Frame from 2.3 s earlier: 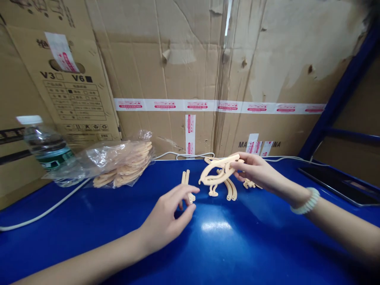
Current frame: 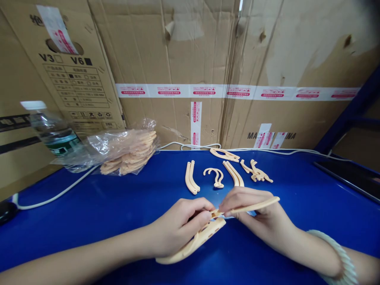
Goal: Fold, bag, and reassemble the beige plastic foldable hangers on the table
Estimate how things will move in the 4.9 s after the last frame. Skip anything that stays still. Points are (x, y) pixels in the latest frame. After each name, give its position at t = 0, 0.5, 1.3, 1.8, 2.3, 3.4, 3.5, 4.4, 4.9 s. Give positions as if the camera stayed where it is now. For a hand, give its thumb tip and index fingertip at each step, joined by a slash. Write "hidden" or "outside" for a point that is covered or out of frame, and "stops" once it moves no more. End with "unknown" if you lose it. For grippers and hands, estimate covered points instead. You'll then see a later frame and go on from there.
beige foldable hanger: (205, 228) (204, 237) (183, 219) (199, 218) (207, 208) (196, 201) (196, 201) (204, 201) (204, 200)
left hand: (212, 213)/(215, 225) (214, 211)/(209, 231) (205, 198)/(210, 195) (206, 188)/(208, 183) (215, 198)/(214, 207) (203, 184)/(201, 203) (203, 184)/(200, 203) (210, 199)/(214, 190) (203, 198)/(213, 192)
right hand: (229, 210)/(221, 218) (239, 231)/(220, 225) (262, 169)/(256, 164) (228, 221)/(212, 215) (220, 226)/(220, 233) (251, 184)/(243, 188) (251, 184)/(243, 186) (229, 212)/(208, 208) (232, 219)/(216, 201)

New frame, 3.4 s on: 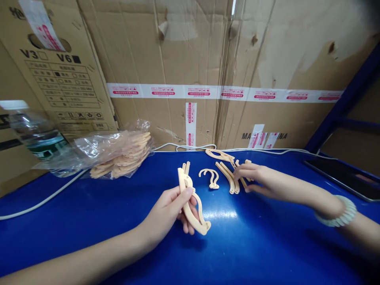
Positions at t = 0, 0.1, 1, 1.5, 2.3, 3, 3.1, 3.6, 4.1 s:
beige foldable hanger: (191, 203) (191, 204) (199, 203) (199, 202) (208, 215) (190, 224) (187, 219) (179, 222) (194, 225)
beige hanger end piece: hidden hidden hidden hidden hidden (241, 204) (253, 171) (248, 169) hidden
left hand: (198, 186)/(196, 205) (197, 185)/(195, 205) (205, 201)/(209, 192) (198, 200)/(208, 194) (199, 214)/(208, 205) (200, 207)/(199, 217) (197, 202)/(199, 212) (195, 189)/(194, 199) (200, 187)/(191, 191)
right hand: (246, 185)/(238, 188) (246, 184)/(237, 186) (224, 214)/(203, 210) (227, 221)/(211, 202) (218, 215)/(223, 227) (235, 201)/(231, 207) (245, 171)/(239, 174) (250, 171)/(236, 173) (218, 243)/(205, 225)

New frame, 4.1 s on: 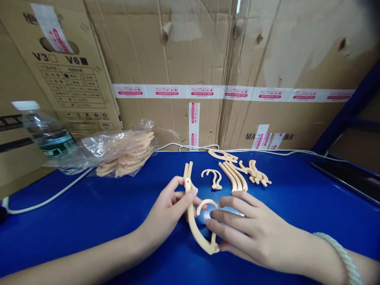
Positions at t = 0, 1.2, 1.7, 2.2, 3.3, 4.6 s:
beige foldable hanger: (196, 226) (194, 220) (173, 206) (184, 177) (181, 172) (181, 172)
beige hanger hook: hidden hidden (236, 227) (232, 202) (212, 177) (212, 177)
left hand: (202, 187)/(193, 191) (215, 236)/(208, 242) (213, 241)/(208, 245) (182, 193)/(191, 189) (191, 202)/(200, 196) (192, 203)/(200, 198)
right hand: (221, 244)/(207, 226) (218, 249)/(223, 245) (221, 249)/(222, 239) (226, 213)/(222, 209) (256, 183)/(248, 179) (268, 180)/(260, 176)

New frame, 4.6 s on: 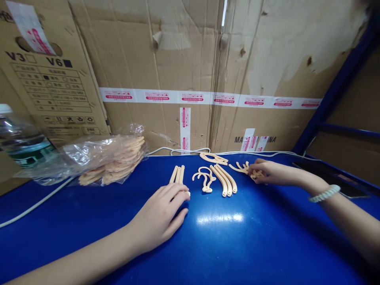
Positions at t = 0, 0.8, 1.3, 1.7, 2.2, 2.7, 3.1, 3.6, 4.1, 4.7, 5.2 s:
beige foldable hanger: (214, 158) (214, 158) (214, 158) (214, 158) (214, 158) (212, 157) (218, 153) (206, 217) (202, 204) (201, 208) (196, 231)
left hand: (183, 208)/(192, 203) (185, 207)/(192, 200) (185, 208)/(193, 201) (184, 208)/(192, 202) (186, 209)/(195, 201) (185, 209)/(195, 205) (185, 210)/(195, 206) (201, 215)/(201, 200) (194, 196)/(196, 197) (178, 185)/(177, 204) (202, 213)/(199, 225)
right hand: (255, 181)/(248, 177) (221, 193)/(209, 186) (220, 193)/(207, 185) (219, 192)/(208, 180) (224, 184)/(214, 182) (218, 161)/(213, 154) (222, 151)/(221, 150) (222, 204)/(217, 199) (213, 202)/(213, 201) (225, 178)/(227, 185) (212, 213)/(219, 212)

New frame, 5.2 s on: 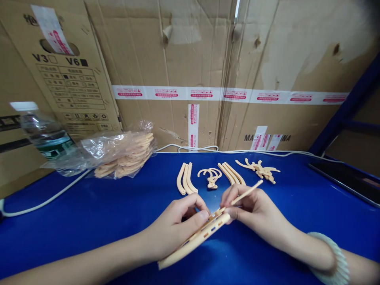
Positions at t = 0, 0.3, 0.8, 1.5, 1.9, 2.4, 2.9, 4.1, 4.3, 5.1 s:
beige foldable hanger: (205, 228) (205, 242) (209, 259) (183, 247) (184, 236) (191, 225) (201, 204) (193, 198) stops
curved beige hanger arm: hidden hidden hidden hidden hidden hidden hidden (261, 156) (244, 174) (240, 176)
left hand: (210, 210)/(207, 222) (213, 221)/(213, 234) (213, 228)/(208, 243) (213, 210)/(208, 233) (209, 198)/(210, 209) (204, 199)/(206, 187) (210, 200)/(211, 204) (198, 186)/(194, 201) stops
right hand: (221, 211)/(228, 210) (222, 217)/(222, 225) (229, 240)/(222, 244) unknown

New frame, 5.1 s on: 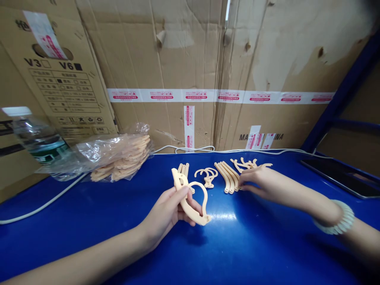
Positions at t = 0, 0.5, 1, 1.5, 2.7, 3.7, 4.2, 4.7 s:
beige foldable hanger: (191, 198) (191, 197) (193, 200) (197, 203) (204, 214) (177, 220) (186, 216) (195, 211)
curved beige hanger arm: (235, 174) (229, 169) stops
beige hanger end piece: hidden hidden hidden hidden hidden (238, 196) (258, 166) (257, 168)
left hand: (195, 185)/(191, 200) (199, 195)/(196, 195) (198, 192)/(201, 193) (198, 198)/(199, 210) (202, 212)/(202, 208) (197, 192)/(196, 209) (192, 186)/(192, 192) (193, 185)/(192, 189)
right hand: (242, 185)/(239, 192) (232, 193)/(222, 192) (228, 213)/(206, 202) (225, 221)/(206, 191) (213, 210)/(212, 229) (227, 183)/(230, 200) (263, 162)/(252, 166) (221, 228)/(205, 211)

